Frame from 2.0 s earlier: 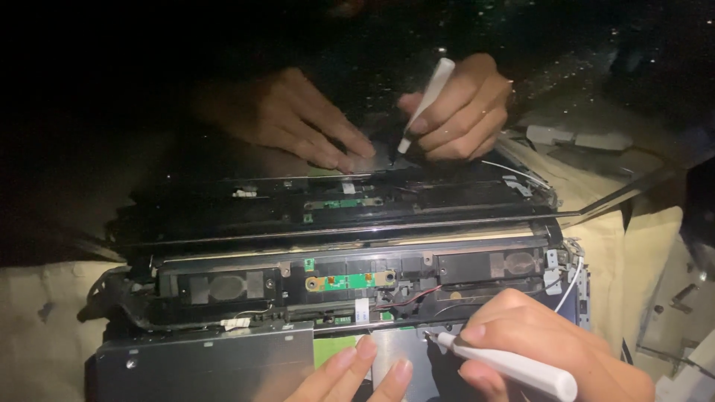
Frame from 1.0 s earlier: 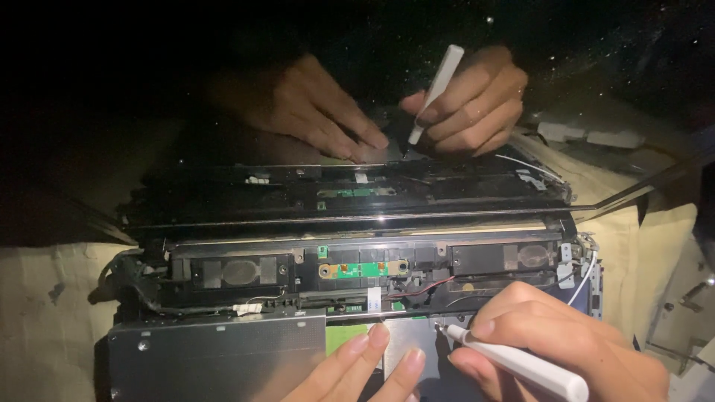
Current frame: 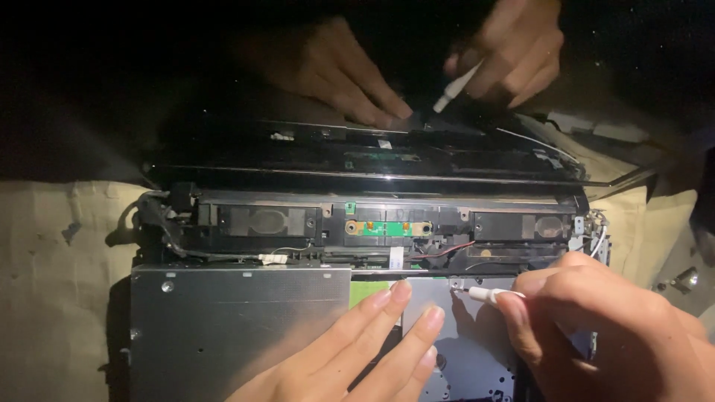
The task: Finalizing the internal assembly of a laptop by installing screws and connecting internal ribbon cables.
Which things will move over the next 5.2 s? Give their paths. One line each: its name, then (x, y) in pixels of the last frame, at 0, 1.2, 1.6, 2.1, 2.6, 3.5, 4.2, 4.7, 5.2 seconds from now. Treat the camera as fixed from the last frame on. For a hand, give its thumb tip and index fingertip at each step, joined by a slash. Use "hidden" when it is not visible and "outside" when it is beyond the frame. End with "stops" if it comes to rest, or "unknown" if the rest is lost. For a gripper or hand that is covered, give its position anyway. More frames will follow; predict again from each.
white precision screwdriver: (512, 297) (534, 303) (532, 302) (532, 307) (528, 320) (513, 300) (533, 310) (526, 306) (523, 307)
tiny silver screw: (457, 289) (464, 289) (463, 287) (463, 285) (469, 290) (478, 276) (473, 285) (466, 284) (465, 286)
left hand: (415, 368)/(430, 343) (407, 370)/(435, 336) (407, 371)/(435, 332) (407, 370)/(433, 330) (416, 363)/(432, 325) (421, 360)/(419, 335) (423, 361)/(418, 345) (423, 361)/(425, 334) (419, 367)/(424, 343)
right hand: (506, 298)/(534, 289) (537, 326)/(565, 297) (532, 324)/(561, 299) (528, 328)/(554, 310) (525, 339)/(528, 329) (512, 297)/(522, 319) (546, 327)/(556, 350) (524, 320)/(541, 338) (531, 322)/(540, 337)

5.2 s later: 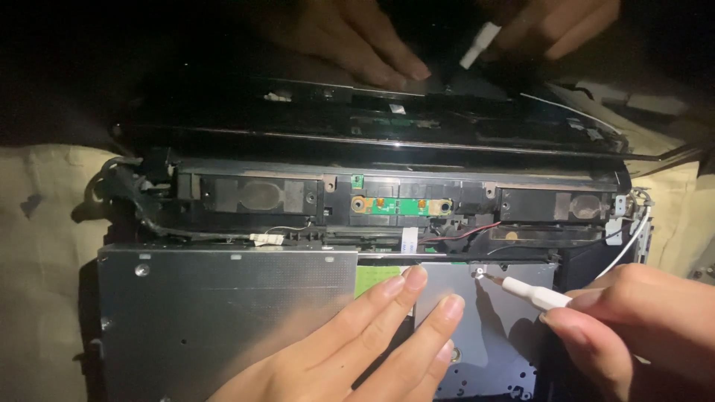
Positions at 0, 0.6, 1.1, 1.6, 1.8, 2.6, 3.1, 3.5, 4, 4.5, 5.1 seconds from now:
white precision screwdriver: (547, 298) (545, 300) (540, 298) (540, 297) (533, 295) (532, 368) (527, 373) (518, 367) (518, 351) (546, 372) (623, 304)
tiny silver screw: (481, 272) (481, 275) (479, 275) (477, 274) (474, 273) (460, 358) (453, 358) (452, 351) (451, 347) (494, 314) (551, 269)
left hand: (434, 362)/(441, 336) (435, 359)/(442, 334) (435, 353)/(449, 338) (445, 350)/(454, 316) (470, 352)/(486, 325) (483, 378)/(469, 365) (469, 370)/(458, 360) (474, 364)/(463, 354) (463, 343)/(467, 338) (477, 339)/(476, 317) (466, 324)/(484, 306)
right hand: (556, 315)/(565, 331) (553, 315)/(564, 335) (544, 316)/(557, 338) (545, 316)/(557, 332) (538, 314)/(551, 327) (557, 397)/(573, 392) (536, 398)/(559, 385) (522, 386)/(545, 401) (526, 364)/(550, 344) outside/(540, 342) (641, 334)/(608, 329)

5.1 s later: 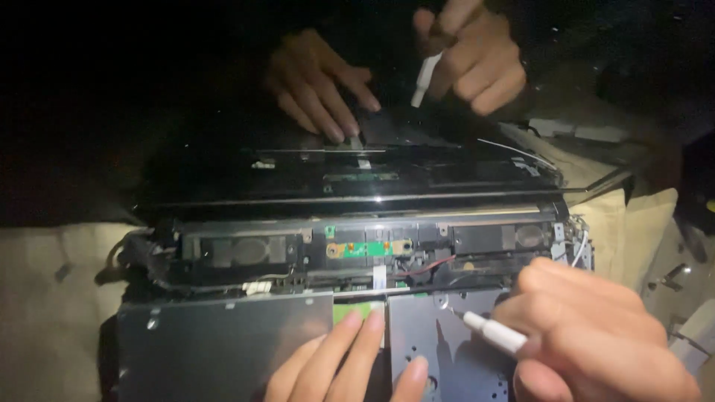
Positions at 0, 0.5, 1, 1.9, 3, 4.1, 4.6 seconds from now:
white precision screwdriver: (506, 337) (497, 330) (482, 319) (457, 321) (463, 315) (434, 388) (450, 399)
tiny silver screw: (455, 313) (449, 308) (444, 302) (442, 304) (434, 313) outside outside
right hand: (507, 361)/(508, 358) (479, 309)/(517, 333) (463, 325)/(496, 342) (439, 378)/(467, 326) (456, 401)/(482, 318) outside/(449, 374) outside/(464, 389)

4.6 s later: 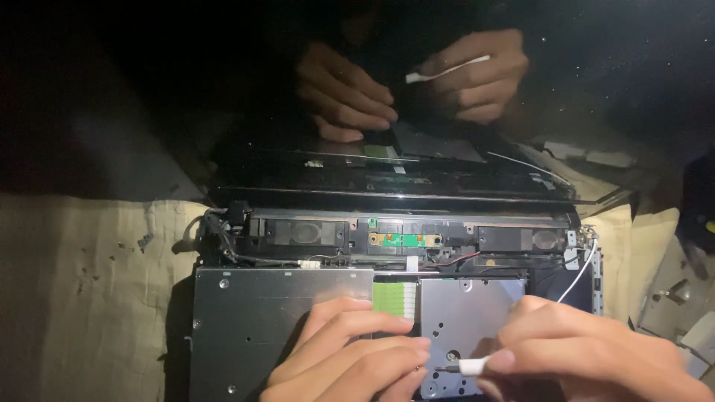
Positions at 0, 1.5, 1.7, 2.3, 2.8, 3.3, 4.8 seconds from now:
white precision screwdriver: (478, 366) (465, 372) (465, 372) (470, 374) (470, 376) (469, 375) (536, 312)
tiny silver screw: (437, 370) (431, 371) (431, 373) (433, 377) (433, 381) (430, 377) (490, 295)
left hand: (433, 374)/(425, 365) (422, 368)/(425, 367) (422, 366)/(428, 362) (424, 373)/(428, 366) (423, 372)/(427, 369) (425, 367)/(427, 361) (432, 334)/(444, 316)
right hand: (487, 387)/(493, 357) (483, 392)/(486, 387) (469, 387)/(489, 366) (478, 392)/(493, 378) (487, 386)/(494, 378) (466, 385)/(487, 372) (548, 339)/(553, 312)

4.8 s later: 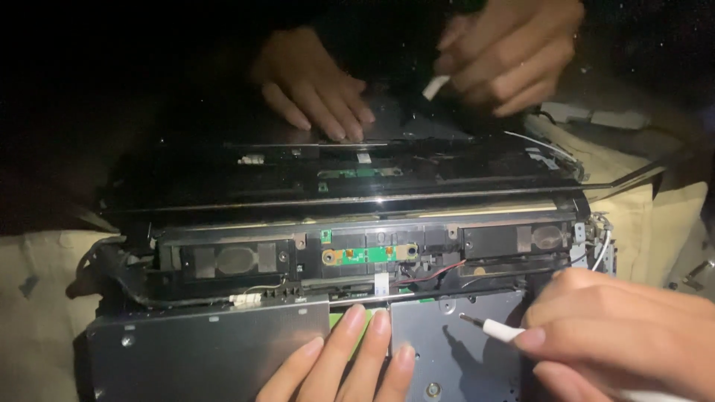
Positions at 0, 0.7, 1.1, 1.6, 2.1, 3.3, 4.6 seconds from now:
white precision screwdriver: (514, 335) (557, 328) (552, 333) (557, 334) (562, 332) (560, 321) (567, 327)
tiny silver screw: (461, 316) (447, 306) (446, 310) (448, 310) (452, 314) stops
left hand: (401, 360)/(411, 342) (366, 356)/(369, 328) (396, 362)/(416, 349) (405, 357)/(420, 348) (402, 355)/(422, 351) (410, 358)/(421, 351) (408, 358)/(421, 350)
right hand: (530, 365)/(532, 337) (518, 339)/(512, 317) (516, 340)/(508, 321) (521, 343)/(513, 322) (531, 341)/(523, 318) (538, 329)/(518, 306) (538, 334)/(528, 308)

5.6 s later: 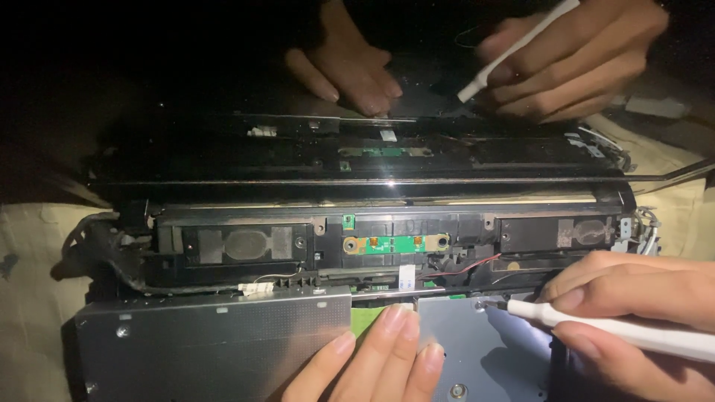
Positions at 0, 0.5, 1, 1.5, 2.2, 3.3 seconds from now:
white precision screwdriver: (606, 327) (551, 375) (557, 352) (543, 350) (553, 343) (555, 351)
left hand: (422, 353)/(441, 340) (423, 356)/(435, 352) (422, 395)/(421, 333) (410, 383)/(406, 349) (405, 382)/(405, 347) (412, 381)/(410, 351)
right hand: (573, 338)/(568, 320) (567, 401)/(581, 400) (507, 304)/(543, 362) (488, 299)/(521, 314) (502, 303)/(542, 358) (504, 318)/(536, 369)

